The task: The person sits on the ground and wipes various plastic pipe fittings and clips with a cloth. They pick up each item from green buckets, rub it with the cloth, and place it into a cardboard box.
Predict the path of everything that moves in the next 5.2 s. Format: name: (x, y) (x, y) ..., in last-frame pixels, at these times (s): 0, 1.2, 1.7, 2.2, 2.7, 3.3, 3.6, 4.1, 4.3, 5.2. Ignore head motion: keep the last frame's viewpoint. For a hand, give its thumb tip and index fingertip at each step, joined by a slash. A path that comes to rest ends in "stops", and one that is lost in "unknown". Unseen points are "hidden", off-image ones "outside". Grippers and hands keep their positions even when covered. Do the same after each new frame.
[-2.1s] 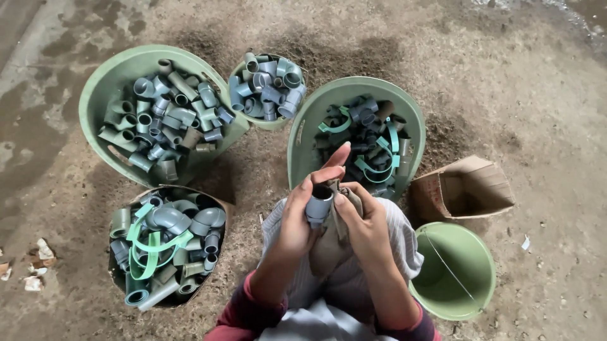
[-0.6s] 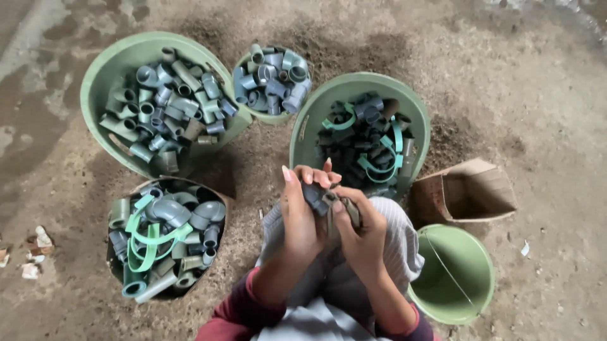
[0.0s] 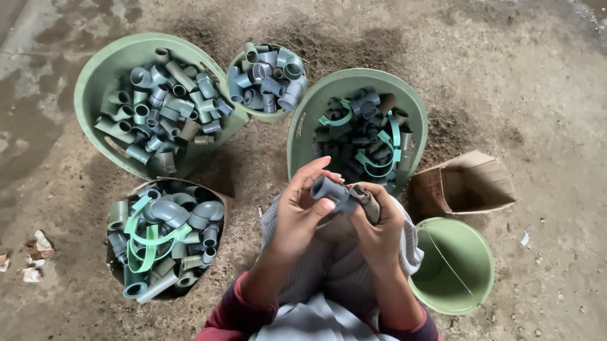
gray-brown wiping cloth: (365, 204) (359, 178) (333, 188) (335, 179) (352, 183) (266, 205) (188, 199) (193, 178) (236, 142) (395, 182)
small blue-gray pipe adapter: (333, 194) (316, 187) (309, 181) (322, 187) (326, 193) (222, 210) (142, 214) hidden hidden (161, 185)
left hand: (334, 200)/(326, 159) (314, 189)/(311, 161) (314, 187)/(310, 158) (330, 200)/(329, 172) (332, 199)/(335, 178) (242, 209)/(225, 192) (161, 206)/(146, 200) (178, 170)/(175, 173) (198, 150)/(199, 149) (326, 194)/(328, 190)
right hand: (352, 203)/(353, 186) (354, 200)/(353, 192) (346, 202)/(340, 194) (349, 208)/(344, 183) (347, 209)/(351, 190) (250, 199)/(250, 184) (177, 210)/(160, 192) (189, 187)/(183, 178) (223, 156)/(224, 147) (371, 180)/(368, 180)

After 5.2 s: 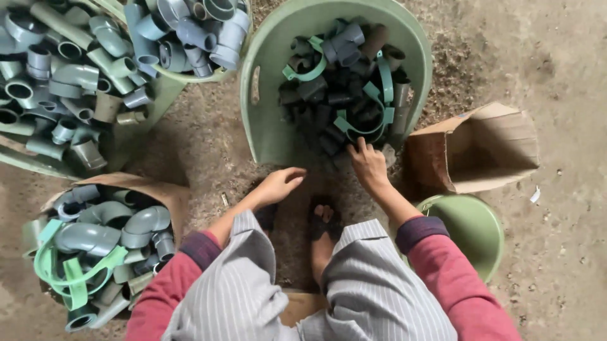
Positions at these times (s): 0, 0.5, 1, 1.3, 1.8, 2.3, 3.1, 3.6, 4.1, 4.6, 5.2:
gray-brown wiping cloth: (387, 154) (381, 207) outside outside outside outside outside outside outside outside outside
gray-green flanged pipe elbow: hidden (344, 180) (235, 274) (145, 316) outside outside outside outside outside outside outside
left hand: (301, 178)/(305, 171) (340, 199)/(341, 148) (232, 296)/(222, 251) (98, 334)/(134, 288) outside outside outside outside (146, 304)/outside outside/(183, 335) outside
right hand: (357, 152)/(354, 153) (336, 204)/(368, 147) outside outside outside outside outside outside/(255, 322) outside outside outside

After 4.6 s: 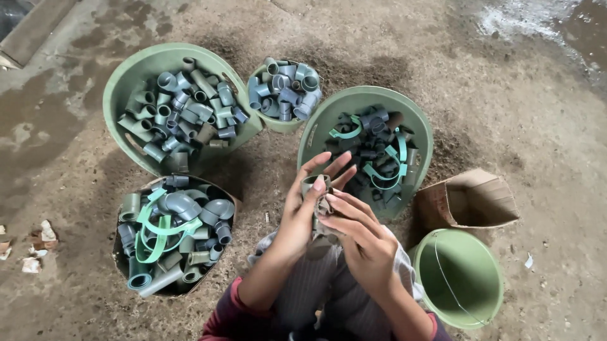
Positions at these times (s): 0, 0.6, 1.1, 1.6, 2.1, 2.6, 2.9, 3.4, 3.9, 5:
gray-brown wiping cloth: (324, 216) (341, 222) (400, 220) (354, 220) (354, 211) (351, 225) (361, 222) (362, 191) (365, 231) (374, 261)
gray-green flanged pipe elbow: (316, 194) (324, 198) (309, 186) (317, 182) (313, 182) (317, 183) (323, 181) (303, 180) (312, 183) (319, 242)
left hand: (321, 184)/(331, 159) (327, 197)/(345, 169) (273, 167)/(305, 163) (290, 173)/(307, 159) (284, 167)/(317, 163) (295, 170)/(319, 169) (296, 166)/(323, 164) (276, 167)/(293, 159) (288, 173)/(303, 159) (294, 225)/(316, 211)
right hand: (337, 218)/(327, 213) (345, 219)/(343, 204) (382, 221)/(420, 214) (342, 213)/(360, 185) (333, 229)/(342, 195) (341, 222)/(351, 199) (348, 228)/(355, 200) (369, 204)/(372, 194) (371, 205)/(371, 203) (398, 252)/(401, 252)

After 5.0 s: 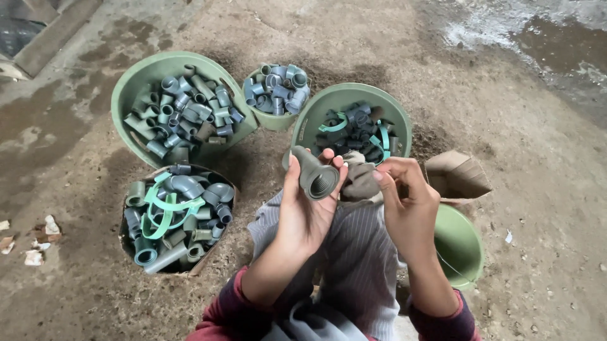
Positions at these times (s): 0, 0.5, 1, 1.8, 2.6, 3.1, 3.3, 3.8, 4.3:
gray-brown wiping cloth: (359, 180) (358, 161) (349, 157) (346, 162) (344, 166) (348, 180) (346, 182) (349, 148) (331, 151)
gray-green flanged pipe elbow: (315, 173) (321, 154) (317, 148) (314, 147) (308, 145) (313, 148) (313, 151) (315, 167) (312, 165)
left hand: (294, 158)/(311, 150) (298, 148)/(323, 143) (304, 139)/(316, 142) (298, 139)/(321, 141) (298, 139)/(315, 139) (314, 152)/(305, 129) (314, 155)/(305, 130) (293, 158)/(310, 150) (304, 158)/(304, 145)
right hand: (378, 170)/(380, 169) (357, 181)/(363, 179) (340, 167)/(348, 158) (345, 170)/(356, 165) (332, 185)/(344, 171) (344, 178)/(341, 166) (349, 181)/(349, 169) (370, 158)/(371, 152) (342, 156)/(338, 151)

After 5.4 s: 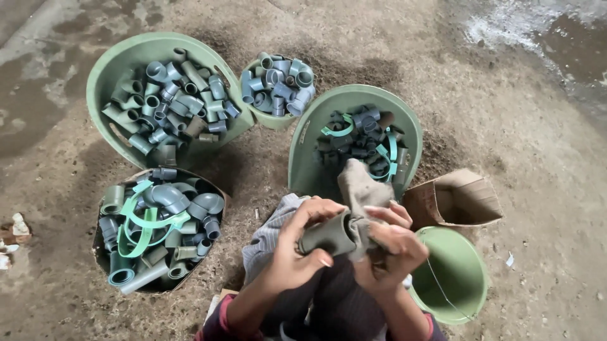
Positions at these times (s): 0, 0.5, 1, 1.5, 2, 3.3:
gray-brown wiping cloth: (364, 204) (352, 247) (373, 224) (320, 219) (185, 206) (251, 156)
gray-green flanged pipe elbow: (327, 236) (316, 224) (322, 194) (275, 198) (109, 215) (86, 248)
left hand: (331, 255)/(333, 205) (314, 218)/(310, 203) (315, 206)/(313, 194) (276, 222)/(261, 185) (137, 220)/(108, 204) (121, 225)/(129, 215)
right hand: (363, 238)/(404, 244) (346, 241)/(355, 179) (338, 226)/(349, 177) (314, 196)/(295, 162) (155, 212)/(153, 190) (261, 149)/(250, 124)

